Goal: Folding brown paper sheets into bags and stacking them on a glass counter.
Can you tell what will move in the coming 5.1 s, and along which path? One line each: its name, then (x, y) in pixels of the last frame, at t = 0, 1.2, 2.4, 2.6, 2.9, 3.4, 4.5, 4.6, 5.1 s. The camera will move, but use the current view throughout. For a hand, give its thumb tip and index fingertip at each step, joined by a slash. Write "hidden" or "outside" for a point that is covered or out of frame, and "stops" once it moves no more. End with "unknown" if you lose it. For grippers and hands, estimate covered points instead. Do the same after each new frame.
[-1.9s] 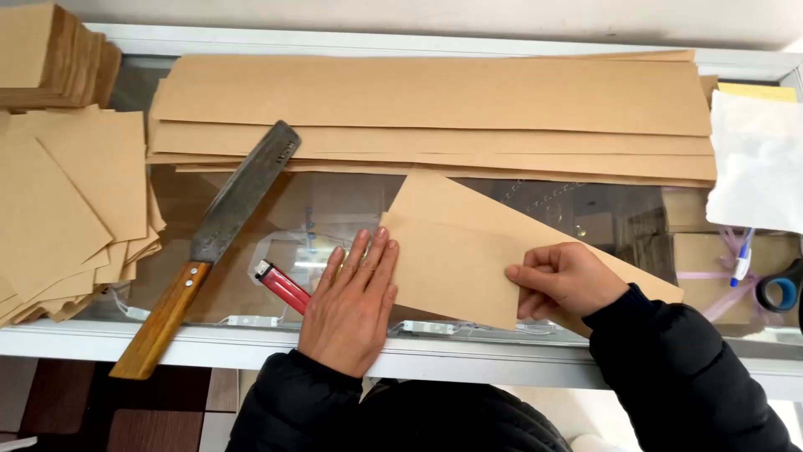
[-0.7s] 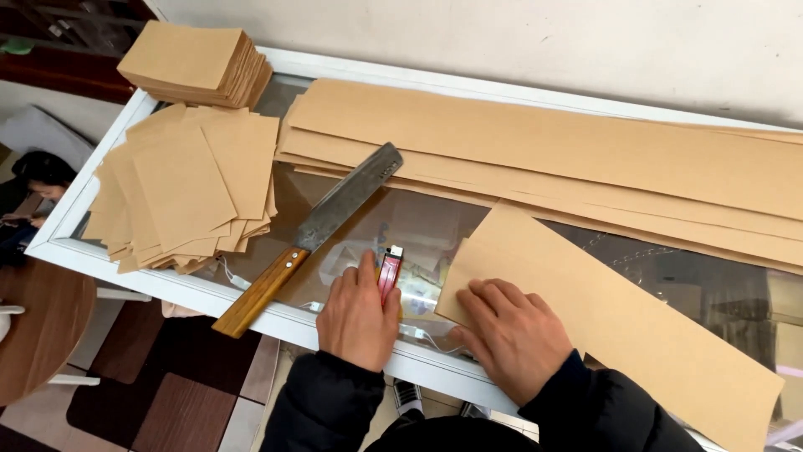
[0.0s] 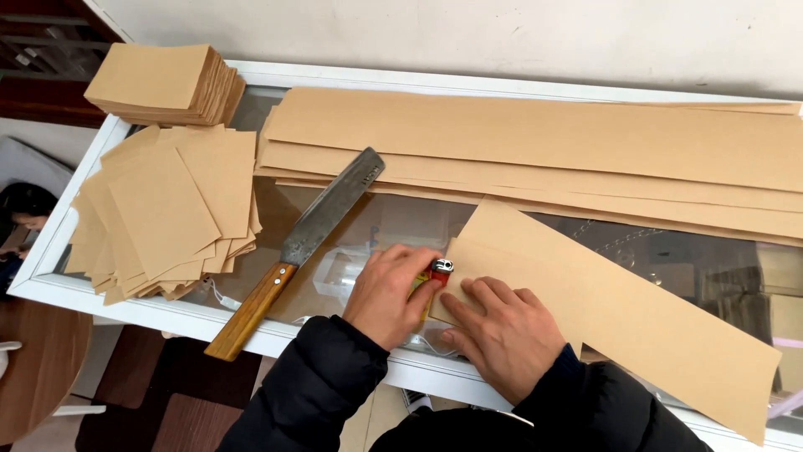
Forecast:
red lighter: (437, 275) (430, 292) (358, 304) stops
brown paper sheet: (504, 295) (507, 295) (503, 286) (461, 295) (416, 339) (326, 337) (415, 283) (424, 281) (457, 282)
left hand: (437, 279)/(442, 262) (428, 297)/(436, 285) (346, 317)/(329, 277) (387, 349)/(354, 280) (354, 378)/(356, 380) (236, 357)/(247, 372) (287, 297)/(242, 264) (286, 298)/(248, 260) (289, 295)/(257, 245)
right hand: (440, 334)/(446, 294) (450, 328)/(460, 293) (525, 273)/(539, 265) (491, 297)/(501, 291) (468, 324)/(468, 313) (372, 325)/(375, 323) (419, 294)/(420, 307) (428, 292)/(427, 302) (464, 287)/(456, 292)

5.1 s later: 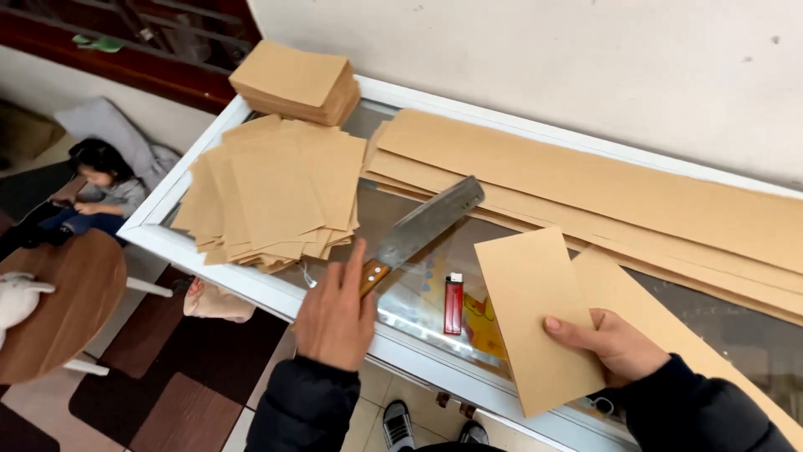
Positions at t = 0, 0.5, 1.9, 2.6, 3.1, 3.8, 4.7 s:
cleaver with wooden handle: (400, 244) (399, 306) (453, 301) (440, 309) (404, 306) (423, 303) (415, 310)
brown paper sheet: (540, 319) (588, 310) (539, 326) (531, 326) (549, 321) (515, 328) (512, 350)
left hand: (374, 296)/(359, 243) (373, 342)/(359, 310) (439, 331)/(418, 296) (422, 340)/(400, 305) (382, 339)/(361, 304) (407, 336)/(381, 295) (399, 345)/(374, 307)
right hand: (551, 325)/(534, 329) (604, 318)/(583, 315) (558, 341)/(547, 349) (546, 338)/(537, 347) (566, 332)/(556, 340) (530, 339)/(520, 345) (528, 361)/(517, 364)

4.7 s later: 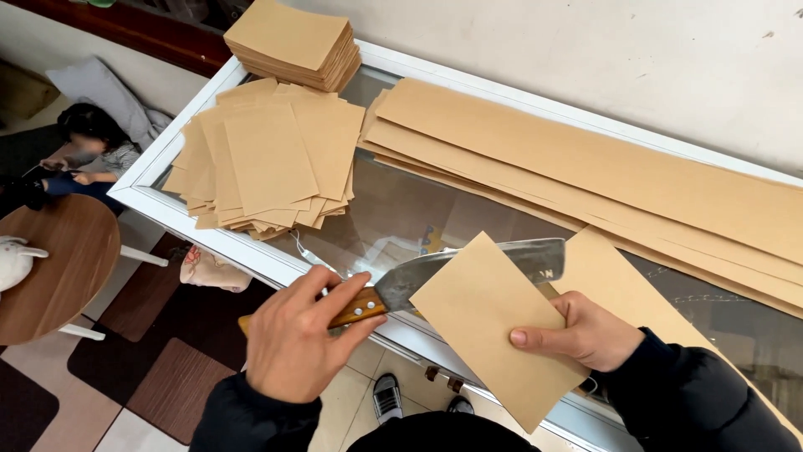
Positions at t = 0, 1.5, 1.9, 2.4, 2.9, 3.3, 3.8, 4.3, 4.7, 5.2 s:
cleaver with wooden handle: (404, 284) (397, 221) stops
brown paper sheet: (502, 329) (366, 203) (286, 167) stops
brown paper sheet: (642, 308) (642, 308) (642, 308) (618, 320) (629, 355) (553, 323) (533, 320) (534, 328) stops
left hand: (386, 318)/(362, 279) (306, 256)/(283, 208) (212, 210)/(160, 180) (452, 324)/(450, 297) (516, 341)/(487, 292) (477, 295)/(473, 327) (488, 293)/(495, 243) (589, 385)/(580, 327) (563, 352)/(563, 311) (502, 323)/(514, 282)
right hand: (516, 339)/(505, 342) (435, 268)/(409, 259) (561, 284)/(553, 268) (586, 327)/(638, 282) (625, 307)/(638, 312) (621, 333)/(619, 336) (628, 347)/(622, 367) (617, 332)/(603, 362) (601, 346)/(613, 366) (605, 350)/(612, 365)

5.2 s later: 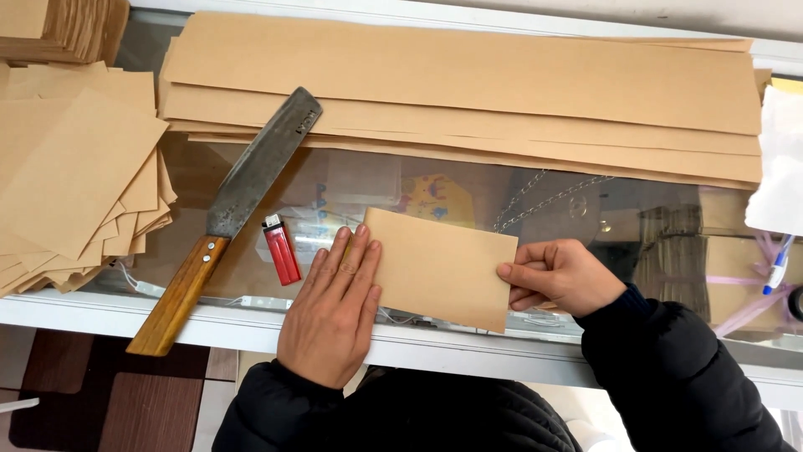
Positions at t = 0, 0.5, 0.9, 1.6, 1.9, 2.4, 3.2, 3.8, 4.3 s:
red lighter: (281, 250) (281, 250) (281, 250) (281, 250) (281, 250) (309, 237) (351, 195) (329, 294) (277, 286)
brown paper sheet: (437, 269) (437, 269) (435, 271) (417, 276) (407, 273) (407, 272) (409, 270) (393, 287) (422, 267)
left hand: (376, 289)/(377, 240) (377, 290)/(379, 240) (377, 289)/(381, 241) (373, 297)/(371, 248) (295, 265)/(276, 234) (312, 246)/(306, 236) (344, 205)/(340, 189) (324, 303)/(316, 302) (281, 290)/(237, 236)
right hand: (500, 270)/(510, 282) (500, 271)/(514, 284) (501, 271)/(516, 284) (384, 292)/(387, 258) (367, 293)/(377, 248) (353, 310)/(364, 261) (350, 313)/(369, 275) (361, 291)/(371, 262) (449, 268)/(478, 187)

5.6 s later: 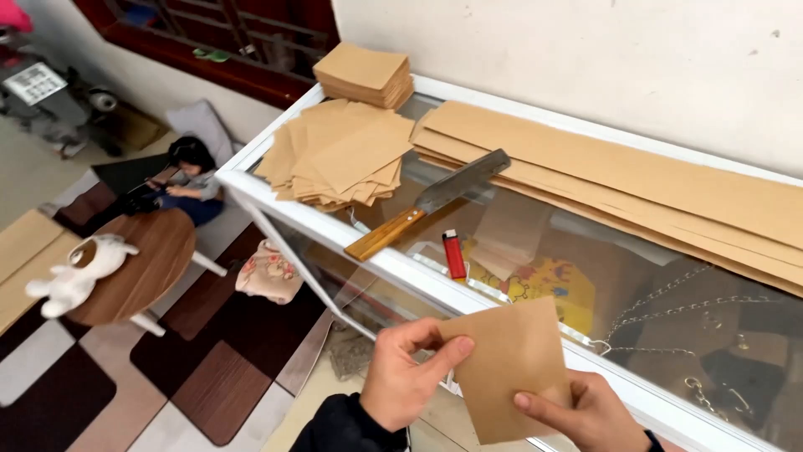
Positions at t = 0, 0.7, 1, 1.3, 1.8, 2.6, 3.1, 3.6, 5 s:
cleaver with wooden handle: (435, 197) (433, 192) (416, 195) (409, 217) (409, 225) (400, 229) (402, 230) (433, 224) (389, 226)
brown paper sheet: (508, 370) (558, 296) (574, 296) (592, 288) (589, 293) (584, 290) (571, 287) (504, 266) (473, 263)
left hand: (470, 342)/(467, 347) (399, 234)/(397, 195) (390, 226)/(380, 198) (382, 239)/(375, 217) (383, 247)/(374, 226) (375, 252)/(365, 229) (376, 253)/(367, 230) (418, 244)/(404, 221) (373, 247)/(359, 221)
right hand: (519, 400)/(511, 396) (555, 316)/(543, 321) (575, 312)/(560, 319) (597, 302)/(580, 313) (596, 306)/(580, 316) (590, 304)/(577, 312) (578, 303)/(567, 311) (514, 283)/(509, 292) (483, 275)/(476, 285)

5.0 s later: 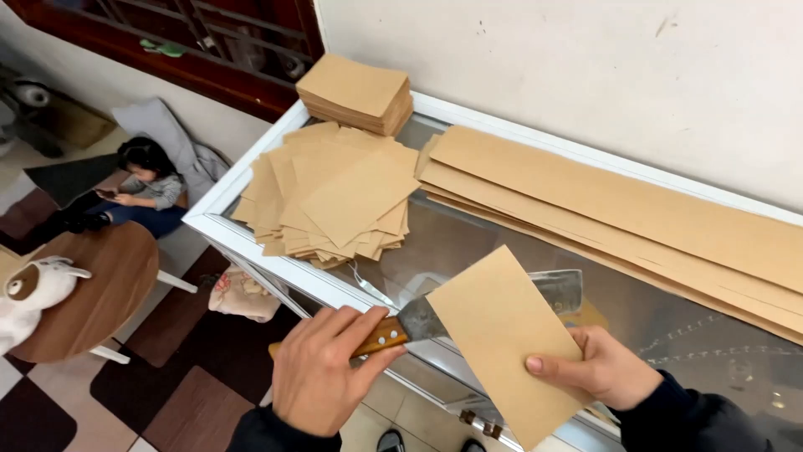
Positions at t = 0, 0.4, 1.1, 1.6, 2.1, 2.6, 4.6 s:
cleaver with wooden handle: (422, 319) (325, 332) (233, 363) (268, 375) (272, 327) (433, 252) outside
brown paper sheet: (512, 344) (494, 338) (405, 366) (401, 386) (502, 355) (626, 316) hidden
left hand: (405, 348)/(384, 313) (307, 370)/(286, 336) (234, 398)/(212, 360) (289, 402)/(265, 365) (277, 366)/(250, 340) (415, 295)/(398, 267) unknown
right hand: (530, 365)/(515, 368) (511, 356)/(499, 361) (420, 383)/(415, 381) (421, 410)/(415, 405) (524, 381)/(507, 385) (636, 340)/(611, 351) outside/(578, 298)

